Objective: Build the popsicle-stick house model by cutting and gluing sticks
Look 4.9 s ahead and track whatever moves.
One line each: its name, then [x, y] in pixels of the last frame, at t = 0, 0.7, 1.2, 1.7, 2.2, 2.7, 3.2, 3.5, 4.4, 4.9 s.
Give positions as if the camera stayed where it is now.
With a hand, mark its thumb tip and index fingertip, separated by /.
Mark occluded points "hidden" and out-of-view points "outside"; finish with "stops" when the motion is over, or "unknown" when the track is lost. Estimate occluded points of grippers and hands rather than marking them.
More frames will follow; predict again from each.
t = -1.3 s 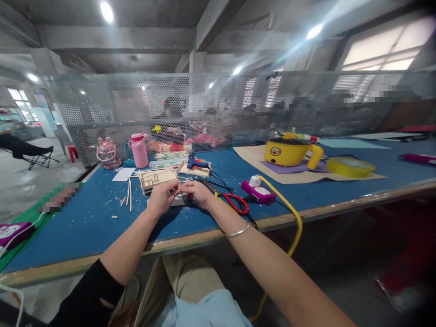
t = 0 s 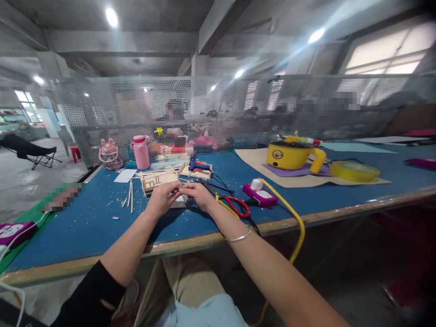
small wooden stick piece: [181, 189] [179, 187] [178, 186] [178, 188] [178, 190] [179, 195] [180, 197] [180, 197] [180, 198] [180, 186]
left hand: [182, 192]/[183, 185] [180, 188]/[180, 186] [175, 184]/[175, 186] [178, 186]/[178, 188] [180, 195]/[182, 197] [176, 196]/[177, 199] [178, 201]/[177, 204] [178, 201]/[178, 203] [178, 201]/[177, 205] [176, 188]/[177, 192]
right hand: [179, 191]/[181, 194] [179, 190]/[178, 192] [182, 185]/[179, 190] [180, 188]/[179, 189] [177, 193]/[177, 191] [182, 198]/[182, 200] [182, 201]/[182, 204] [183, 201]/[183, 204] [183, 201]/[183, 204] [182, 184]/[183, 190]

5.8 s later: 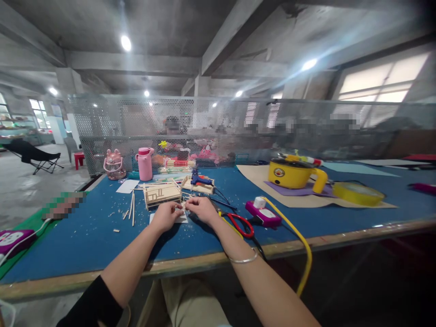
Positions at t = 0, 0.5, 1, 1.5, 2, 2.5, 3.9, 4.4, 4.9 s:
small wooden stick piece: [184, 205] [182, 212] [181, 213] [179, 211] [181, 205] [165, 190] [162, 194] [164, 194] [160, 196]
right hand: [184, 206]/[184, 209] [186, 214]/[183, 216] [187, 214]/[186, 219] [185, 214]/[186, 217] [184, 206]/[182, 210] [166, 194]/[164, 197] [162, 197]/[161, 194] [164, 199]/[162, 192] [164, 199]/[161, 199]

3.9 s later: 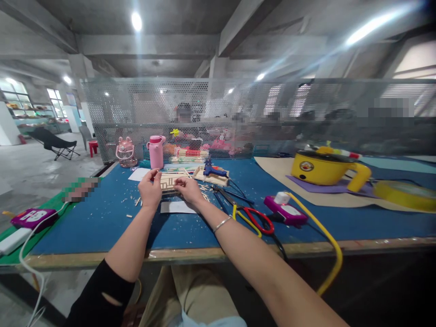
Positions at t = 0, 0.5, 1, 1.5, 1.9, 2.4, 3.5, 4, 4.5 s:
left hand: [159, 173]/[160, 170] [174, 186]/[176, 185] [176, 187]/[173, 178] [164, 172]/[164, 163] [173, 184]/[177, 170] [175, 183]/[177, 173] [165, 179]/[171, 165] [164, 167]/[165, 164] [178, 187]/[177, 186]

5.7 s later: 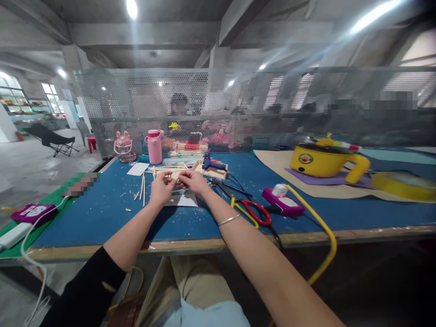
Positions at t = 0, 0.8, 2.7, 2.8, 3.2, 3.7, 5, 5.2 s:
left hand: [176, 181]/[173, 173] [171, 176]/[172, 177] [165, 170]/[163, 168] [171, 173]/[169, 173] [177, 176]/[174, 176] [165, 172]/[167, 173] [173, 180]/[175, 179] [171, 180]/[170, 176]

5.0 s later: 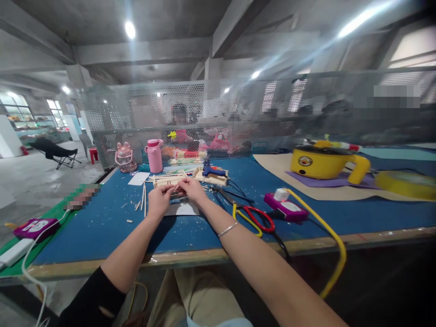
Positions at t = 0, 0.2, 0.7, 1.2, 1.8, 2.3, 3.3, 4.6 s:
left hand: [172, 189]/[174, 188] [171, 189]/[170, 185] [167, 185]/[169, 178] [173, 189]/[179, 176] stops

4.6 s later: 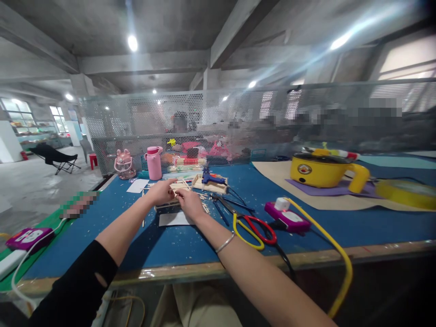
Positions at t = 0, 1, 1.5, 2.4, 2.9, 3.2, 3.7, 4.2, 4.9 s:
left hand: [172, 196]/[177, 180] [174, 196]/[178, 182] [173, 197]/[175, 190] [159, 189]/[165, 185] [170, 200]/[176, 197] [170, 200]/[176, 197] [168, 201]/[176, 196] [162, 195]/[155, 182] [161, 195]/[160, 192]

